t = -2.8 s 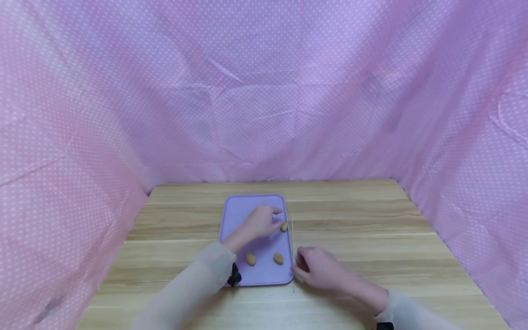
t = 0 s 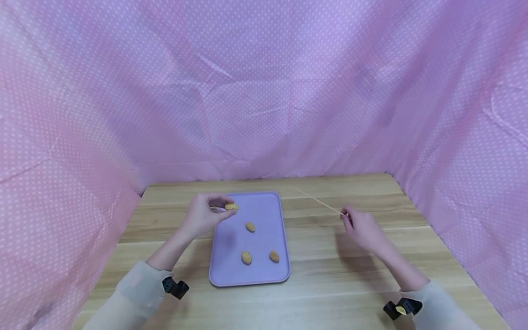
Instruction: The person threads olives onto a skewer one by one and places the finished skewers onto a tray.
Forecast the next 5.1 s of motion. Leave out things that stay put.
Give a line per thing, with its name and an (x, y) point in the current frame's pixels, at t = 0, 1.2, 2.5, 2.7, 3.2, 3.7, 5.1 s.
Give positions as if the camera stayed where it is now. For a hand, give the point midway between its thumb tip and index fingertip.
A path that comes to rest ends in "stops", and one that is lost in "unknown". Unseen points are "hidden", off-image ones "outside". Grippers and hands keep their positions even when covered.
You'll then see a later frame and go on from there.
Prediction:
thin wooden skewer: (320, 202) (283, 206) (282, 207) (282, 208) (286, 201) (285, 206) (275, 209)
yellow olive: (231, 207) (239, 203) (245, 205) (247, 204) (250, 195) (249, 203) (251, 209)
left hand: (231, 210) (239, 206) (243, 209) (245, 210) (247, 200) (247, 207) (249, 214)
right hand: (342, 219) (317, 215) (314, 217) (313, 218) (320, 206) (318, 211) (308, 213)

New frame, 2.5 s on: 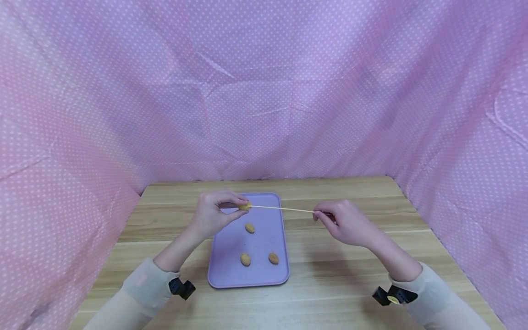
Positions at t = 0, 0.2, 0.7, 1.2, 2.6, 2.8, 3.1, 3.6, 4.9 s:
thin wooden skewer: (282, 209) (282, 209) (286, 202) (285, 208) (276, 211) (275, 211) (274, 212) (272, 212) (267, 211)
yellow olive: (245, 206) (247, 205) (250, 197) (250, 205) (251, 210) (252, 211) (252, 212) (255, 211) (257, 210)
left hand: (244, 210) (246, 211) (247, 202) (247, 208) (249, 215) (249, 216) (250, 218) (252, 216) (255, 215)
right hand: (315, 219) (313, 220) (321, 208) (319, 213) (309, 215) (307, 215) (306, 216) (304, 216) (296, 214)

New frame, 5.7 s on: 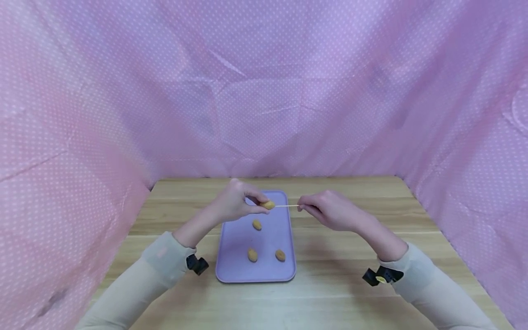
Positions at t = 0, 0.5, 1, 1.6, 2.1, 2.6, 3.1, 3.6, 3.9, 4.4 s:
thin wooden skewer: (276, 206) (277, 206) (281, 206) (283, 206) (286, 206) (279, 205) (273, 203) (288, 202) (291, 200) (295, 202)
yellow olive: (268, 204) (269, 204) (272, 205) (276, 205) (279, 206) (284, 205) (290, 203) (308, 201) (311, 199) (316, 202)
left hand: (267, 210) (267, 209) (271, 210) (274, 210) (277, 210) (282, 210) (281, 204) (251, 224) (251, 247) (250, 256)
right hand: (299, 211) (294, 211) (292, 211) (290, 212) (290, 212) (289, 214) (296, 212) (315, 210) (318, 208) (322, 210)

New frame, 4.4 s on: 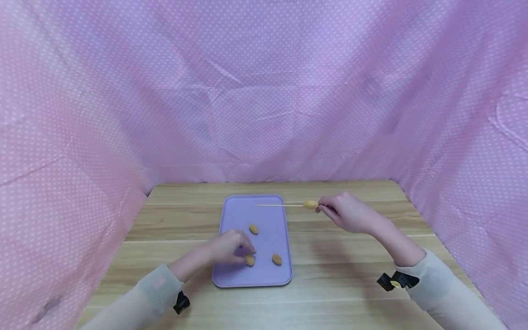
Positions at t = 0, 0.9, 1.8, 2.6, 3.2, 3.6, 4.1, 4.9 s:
yellow olive: (250, 260) (243, 207) (241, 199) (245, 202) (246, 204) (246, 203) (248, 197) (252, 199)
left hand: (247, 260) (242, 210) (239, 202) (243, 206) (244, 208) (245, 207) (245, 201) (250, 202)

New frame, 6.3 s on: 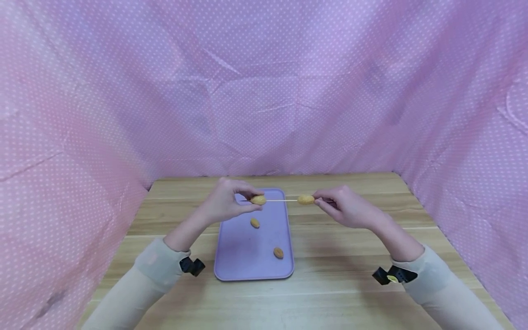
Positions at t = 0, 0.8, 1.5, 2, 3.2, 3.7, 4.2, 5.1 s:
thin wooden skewer: (280, 201) (279, 199) (277, 201) (276, 201) (279, 203) (282, 204) (283, 204) (282, 190)
yellow olive: (306, 199) (303, 197) (299, 198) (298, 199) (294, 201) (293, 202) (292, 203) (305, 192)
yellow olive: (259, 200) (258, 199) (261, 199) (264, 200) (270, 202) (273, 203) (274, 203) (289, 190)
left hand: (259, 203) (260, 202) (263, 202) (266, 202) (272, 205) (275, 206) (277, 207) (288, 220)
right hand: (313, 206) (315, 205) (312, 206) (310, 207) (305, 210) (304, 210) (302, 211) (315, 200)

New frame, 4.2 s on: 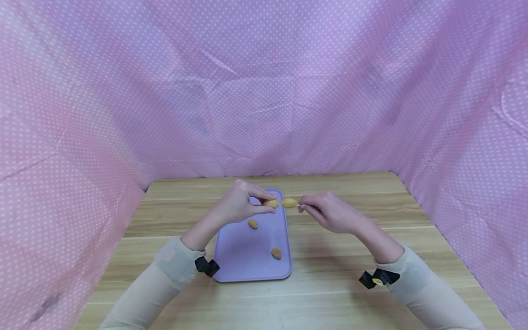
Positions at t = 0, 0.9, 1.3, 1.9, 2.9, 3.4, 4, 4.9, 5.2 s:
thin wooden skewer: (280, 204) (279, 190) (290, 183) (294, 185) (292, 196) stops
yellow olive: (290, 203) (302, 192) (314, 183) (319, 186) (320, 194) stops
yellow olive: (271, 204) (287, 190) (298, 181) (303, 183) (303, 193) stops
brownish-yellow olive: (276, 254) (276, 254) (276, 254) (278, 251) (246, 192) (248, 193) (249, 188) (251, 193) (252, 193)
left hand: (274, 207) (286, 220) (275, 258) (279, 253) (245, 196) (248, 196) (248, 192) (250, 194) (251, 195)
right hand: (300, 211) (312, 200) (325, 193) (330, 197) stops

